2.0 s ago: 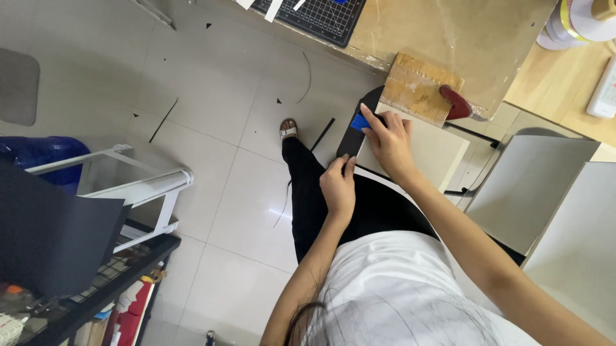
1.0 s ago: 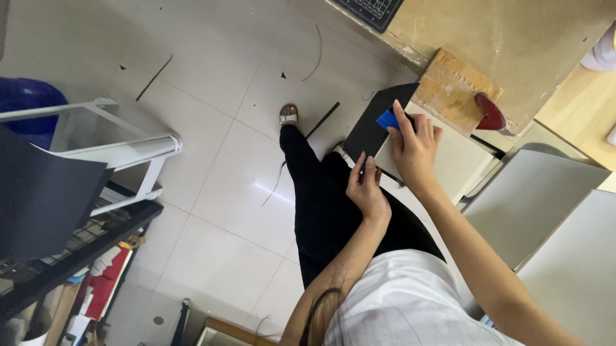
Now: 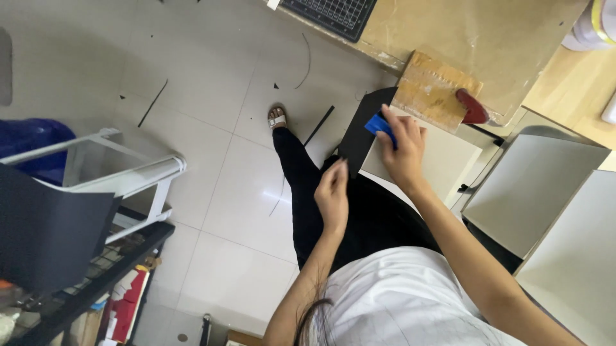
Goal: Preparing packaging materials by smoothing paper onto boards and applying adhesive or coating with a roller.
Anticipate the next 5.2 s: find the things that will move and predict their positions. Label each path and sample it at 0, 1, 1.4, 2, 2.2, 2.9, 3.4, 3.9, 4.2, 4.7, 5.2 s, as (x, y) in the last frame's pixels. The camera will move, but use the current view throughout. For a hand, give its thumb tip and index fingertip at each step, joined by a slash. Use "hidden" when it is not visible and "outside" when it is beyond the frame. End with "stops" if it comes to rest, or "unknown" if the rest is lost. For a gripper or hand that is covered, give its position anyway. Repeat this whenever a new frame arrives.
blue squeegee with black felt edge: (379, 127) (419, 122) (418, 122) (399, 121) (365, 120) (386, 113) (406, 98) (426, 110) (395, 113) (361, 163) (361, 169)
cardboard box partly covered in black paper: (429, 156) (419, 167) (417, 167) (421, 157) (416, 157) (424, 156) (405, 155) (406, 157) (409, 159) (420, 148) (421, 145)
left hand: (345, 164)/(345, 163) (395, 97)/(388, 95) (397, 89)/(392, 90) (377, 167)/(368, 128) (394, 182)/(369, 130) (385, 179)/(371, 128) (384, 107)/(382, 106) (386, 99)/(381, 109) (338, 97)/(385, 107) stops
right hand: (378, 131)/(383, 108) (414, 126)/(434, 106) (414, 127)/(432, 108) (392, 125)/(404, 103) (368, 130)/(367, 112) (387, 120)/(388, 101) (399, 104)/(401, 81) (414, 116)/(424, 92) (391, 119)/(394, 101) (373, 166)/(365, 161) (375, 172)/(364, 166)

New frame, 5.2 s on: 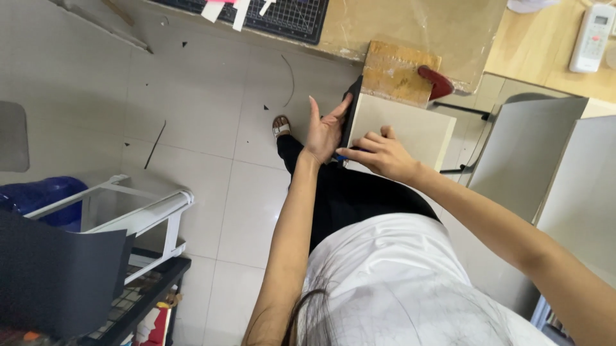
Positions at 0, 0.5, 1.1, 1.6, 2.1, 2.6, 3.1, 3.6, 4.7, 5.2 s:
blue squeegee with black felt edge: (341, 156) (361, 88) (416, 75) (278, 84) outside outside (328, 143) (385, 150) (349, 168) (370, 172)
cardboard box partly covered in black paper: (402, 130) (393, 142) (376, 126) (376, 126) (376, 126) (376, 126) (376, 126) (376, 126) (399, 144) (398, 141)
left hand: (309, 97)/(355, 92) (312, 94)/(357, 92) (289, 80)/(318, 88) outside outside outside (193, 57)/(187, 32) (350, 163)/(344, 161) (349, 167)/(341, 157) (350, 163)/(340, 157)
right hand: (353, 156)/(343, 153) (366, 93)/(362, 79) (410, 73)/(426, 47) (265, 79)/(279, 60) outside outside (324, 134)/(336, 129) (380, 149)/(383, 132) (358, 174)/(352, 168) (384, 179)/(376, 167)

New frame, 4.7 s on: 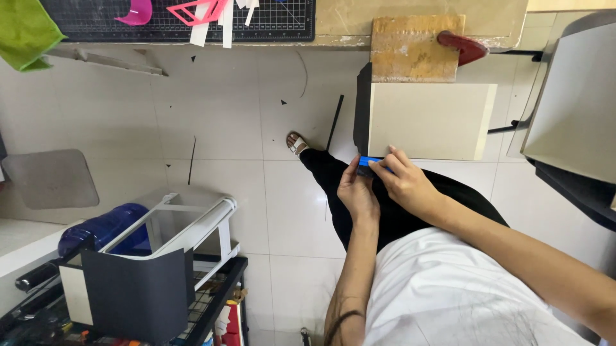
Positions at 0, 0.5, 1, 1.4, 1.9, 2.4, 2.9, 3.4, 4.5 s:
blue squeegee with black felt edge: (371, 164) (395, 165) (366, 95) (365, 109) (361, 140) (377, 74) (415, 46) stops
left hand: (370, 164)/(359, 154) (369, 161)/(358, 155) (369, 159)/(360, 154) (369, 160)/(360, 154) (369, 161)/(359, 154) (369, 160)/(359, 153) (292, 97)/(297, 105) outside outside
right hand: (381, 171)/(373, 167) (412, 172)/(399, 163) (370, 102)/(359, 79) (374, 113)/(358, 103) (383, 139)/(358, 134) (389, 78)/(376, 67) outside outside outside

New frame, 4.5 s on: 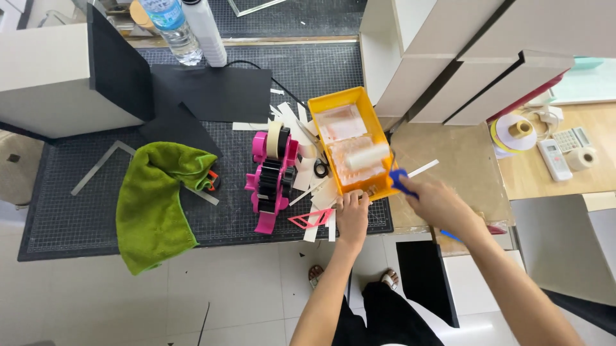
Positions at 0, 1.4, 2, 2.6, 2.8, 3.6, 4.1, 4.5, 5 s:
paint roller with blue handle: (395, 173) (529, 252) (575, 283) (484, 288) (538, 290) (479, 300) (497, 301) (472, 296) (490, 290)
cardboard box partly covered in black paper: (464, 284) (464, 284) (450, 268) (434, 267) (435, 267) (435, 265) (434, 266) (431, 268) (436, 267)
left hand: (365, 204)/(366, 195) (410, 317)/(412, 310) (475, 308)/(492, 291) (466, 302)/(466, 291) (472, 309)/(473, 290) (466, 303)/(468, 293) stops
right hand: (407, 196)/(399, 180) (577, 286)/(543, 246) outside/(608, 291) (528, 304)/(504, 299) (590, 308)/(560, 300) (527, 321)/(500, 312) (537, 321)/(509, 314) (517, 314)/(490, 305) (531, 310)/(503, 300)

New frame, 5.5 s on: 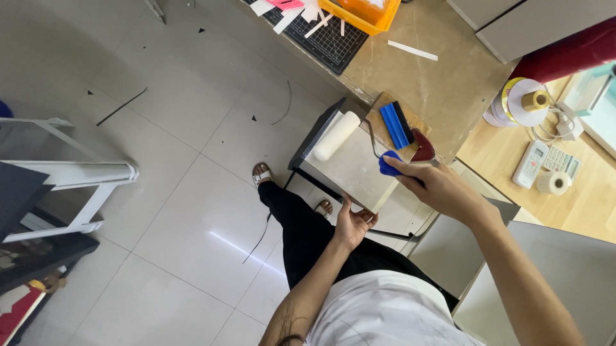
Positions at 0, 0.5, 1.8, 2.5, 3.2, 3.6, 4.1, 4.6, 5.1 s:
paint roller with blue handle: (376, 156) (409, 182) (422, 190) (367, 171) (426, 218) (430, 221) (393, 185) (369, 172) (370, 175)
left hand: (344, 191)/(357, 196) (342, 191)/(361, 192) (341, 190)/(351, 191) (343, 193)/(354, 191) (342, 193)/(351, 193) (341, 190)/(349, 191) (343, 192)/(347, 191) stops
right hand: (395, 178)/(379, 159) (434, 208)/(418, 191) (444, 214)/(433, 196) (394, 194)/(378, 178) (455, 247)/(441, 228) (456, 250)/(445, 232) (419, 210)/(406, 195) (393, 197)/(377, 180) (395, 200)/(380, 183)

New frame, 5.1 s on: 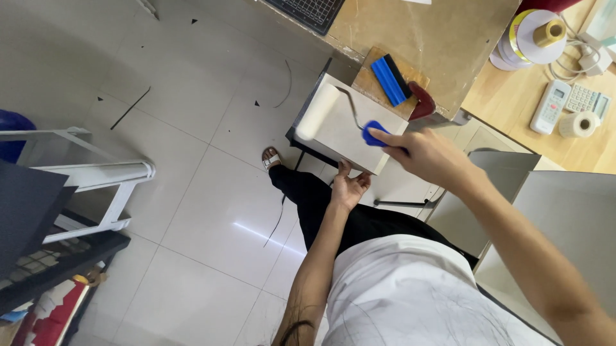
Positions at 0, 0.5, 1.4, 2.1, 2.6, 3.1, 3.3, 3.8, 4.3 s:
paint roller with blue handle: (359, 126) (429, 138) (453, 155) (435, 147) (391, 109) (440, 154) (404, 126) (417, 140) (413, 4)
cardboard box partly covered in black paper: (349, 124) (353, 118) (366, 111) (367, 109) (368, 110) (367, 108) (367, 109) (369, 108) (370, 96)
left hand: (346, 158)/(347, 159) (344, 155)/(354, 156) (343, 153)/(356, 158) (343, 154)/(354, 152) (343, 149)/(354, 154) (341, 152)/(354, 150) (342, 153)/(355, 152) (341, 153)/(352, 152) (266, 142)/(262, 134)
right hand: (387, 148)/(371, 132) (465, 166)/(445, 144) (489, 179)/(471, 163) (467, 171)/(448, 153) (418, 129)/(402, 113) (475, 182)/(458, 161) (430, 148)/(411, 133) (445, 166)/(426, 146) (412, 69)/(423, 20)

